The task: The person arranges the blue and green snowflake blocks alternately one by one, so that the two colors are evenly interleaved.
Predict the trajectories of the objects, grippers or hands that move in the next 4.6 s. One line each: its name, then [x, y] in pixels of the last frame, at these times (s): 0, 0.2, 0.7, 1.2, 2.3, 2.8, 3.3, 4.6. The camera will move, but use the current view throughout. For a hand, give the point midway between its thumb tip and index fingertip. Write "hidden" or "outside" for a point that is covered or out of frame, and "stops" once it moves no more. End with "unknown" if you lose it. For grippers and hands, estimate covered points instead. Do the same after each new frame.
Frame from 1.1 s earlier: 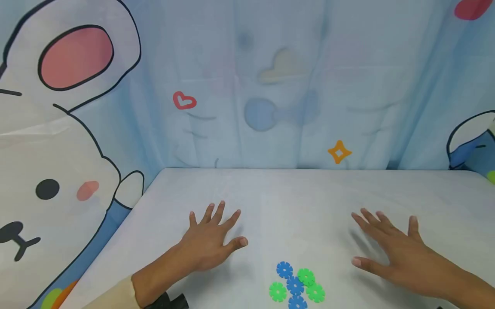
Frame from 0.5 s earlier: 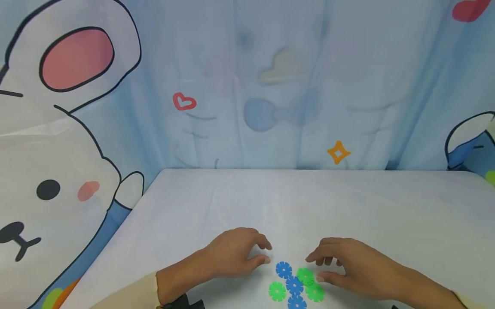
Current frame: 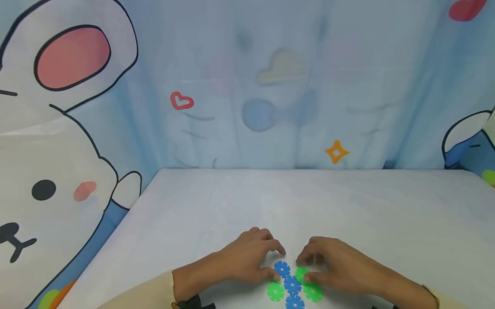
blue snowflake block: [282, 269] [282, 269] [281, 269] [279, 270] [276, 270] stops
right hand: [311, 267] [310, 269] [311, 272] [315, 277] stops

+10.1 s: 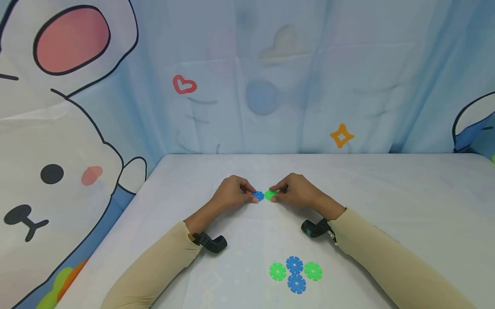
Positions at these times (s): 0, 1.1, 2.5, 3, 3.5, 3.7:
right hand: [284, 193] [285, 193] [284, 193] [285, 188] [296, 231] [302, 243]

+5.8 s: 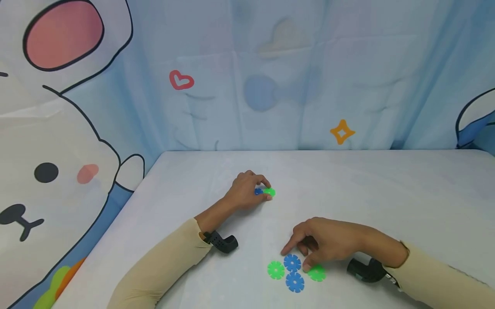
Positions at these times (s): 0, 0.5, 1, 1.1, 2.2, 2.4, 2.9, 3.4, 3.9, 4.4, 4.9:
blue snowflake block: [292, 263] [292, 263] [292, 263] [292, 263] [293, 267] [294, 270] [293, 270] [291, 263] [289, 236] [285, 205] [282, 189]
right hand: [304, 259] [303, 259] [303, 261] [304, 261] [305, 265] [306, 267] [305, 264] [304, 258] [302, 232] [301, 202] [296, 186]

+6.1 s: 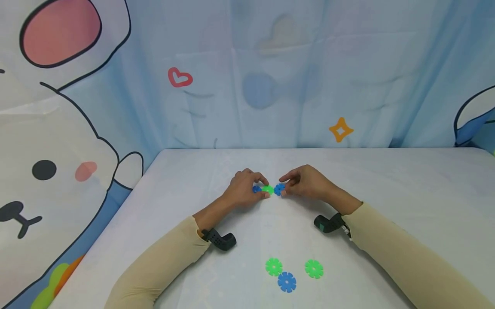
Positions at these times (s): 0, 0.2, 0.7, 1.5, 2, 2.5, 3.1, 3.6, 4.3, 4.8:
left hand: [281, 189] [282, 189] [281, 189] [281, 189] [281, 189] [281, 188] [281, 189] [281, 188] [287, 188] [293, 187]
right hand: [294, 187] [294, 188] [294, 189] [294, 190] [294, 190] [293, 190] [293, 190] [293, 190] [294, 187] [301, 242]

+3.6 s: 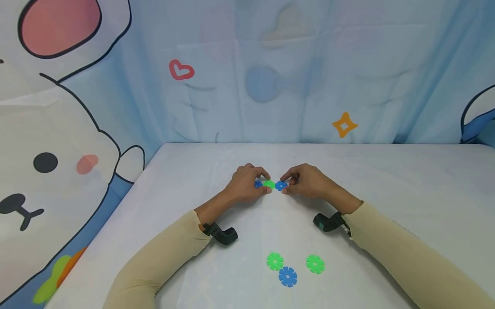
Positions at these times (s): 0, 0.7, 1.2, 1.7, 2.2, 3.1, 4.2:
green snowflake block: [275, 261] [275, 261] [275, 261] [275, 261] [276, 263] [281, 263] [286, 267]
left hand: [283, 183] [289, 183] [295, 183] stops
right hand: [295, 185] [296, 182] [302, 238] [288, 262] [289, 261] [292, 263] [297, 267]

